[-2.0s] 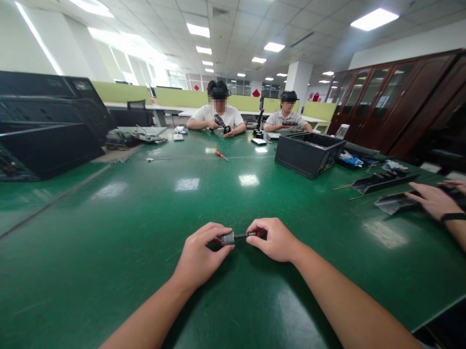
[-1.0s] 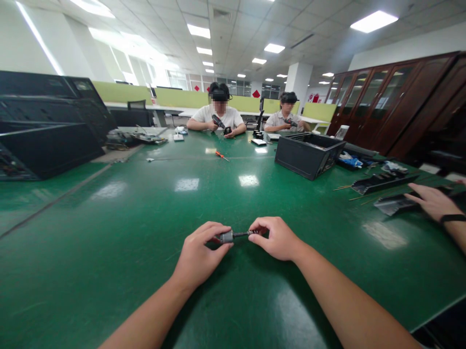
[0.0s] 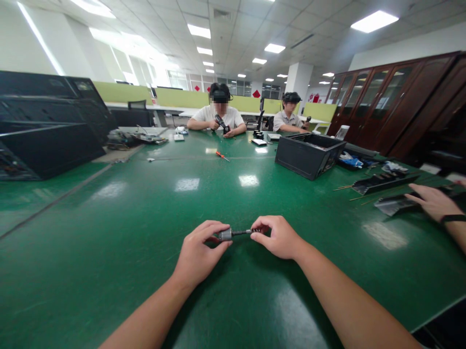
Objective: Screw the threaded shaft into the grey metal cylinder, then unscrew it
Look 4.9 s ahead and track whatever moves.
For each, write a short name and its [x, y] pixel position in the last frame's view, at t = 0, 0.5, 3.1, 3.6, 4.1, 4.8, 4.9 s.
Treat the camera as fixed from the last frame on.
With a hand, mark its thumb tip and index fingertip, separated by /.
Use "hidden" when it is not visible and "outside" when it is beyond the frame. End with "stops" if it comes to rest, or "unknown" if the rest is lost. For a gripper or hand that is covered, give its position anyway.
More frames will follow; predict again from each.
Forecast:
grey metal cylinder with threaded shaft: [232, 234] [231, 233] hidden hidden [183, 257] [238, 242] [238, 242]
right hand: [253, 237]/[252, 236] [253, 236]/[252, 235] [248, 239]/[244, 238] [247, 240]/[243, 238] [246, 245]/[244, 238] [246, 258]/[242, 240] [245, 258]/[242, 243]

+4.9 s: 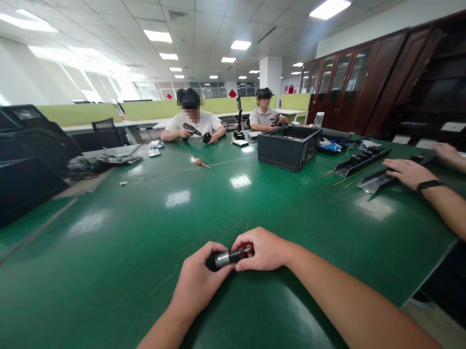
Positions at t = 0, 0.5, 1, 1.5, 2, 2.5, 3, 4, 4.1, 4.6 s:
right hand: [237, 274]/[232, 257] [235, 271]/[235, 263] [234, 259]/[233, 262] [236, 261]/[234, 260] [237, 259]/[235, 259] [238, 260]/[237, 259] [237, 260]/[236, 259] [238, 258]/[238, 257] stops

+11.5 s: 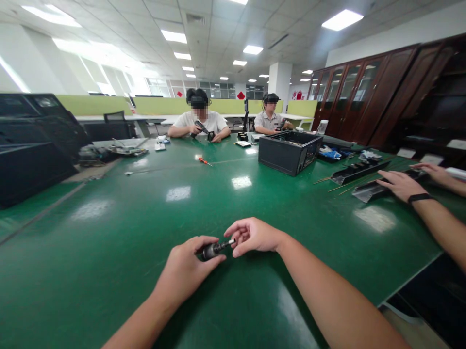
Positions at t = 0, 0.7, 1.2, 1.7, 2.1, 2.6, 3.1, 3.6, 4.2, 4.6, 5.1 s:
right hand: [234, 263]/[224, 239] [224, 266]/[222, 253] [222, 260]/[221, 258] [225, 258]/[225, 257] [225, 257]/[226, 256] [226, 256]/[226, 256] [227, 255]/[226, 255] [229, 253]/[228, 253] [230, 252]/[229, 251] stops

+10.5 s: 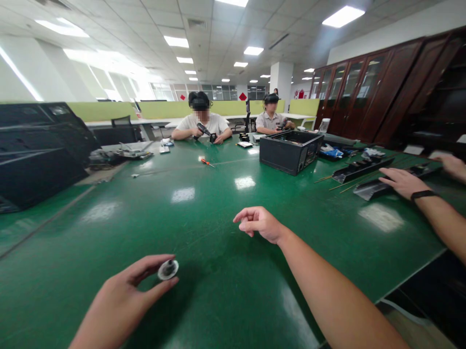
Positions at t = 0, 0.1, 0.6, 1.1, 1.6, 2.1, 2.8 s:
grey metal cylinder with threaded shaft: [168, 269] [196, 252] [219, 247] [222, 250] stops
left hand: [176, 276]/[171, 261] [202, 261]/[200, 247] [217, 254]/[218, 245] [219, 256]/[223, 247] stops
right hand: [239, 229]/[235, 223] [239, 235]/[232, 224] [230, 256]/[222, 239] [228, 259]/[225, 250] [227, 258]/[226, 254] stops

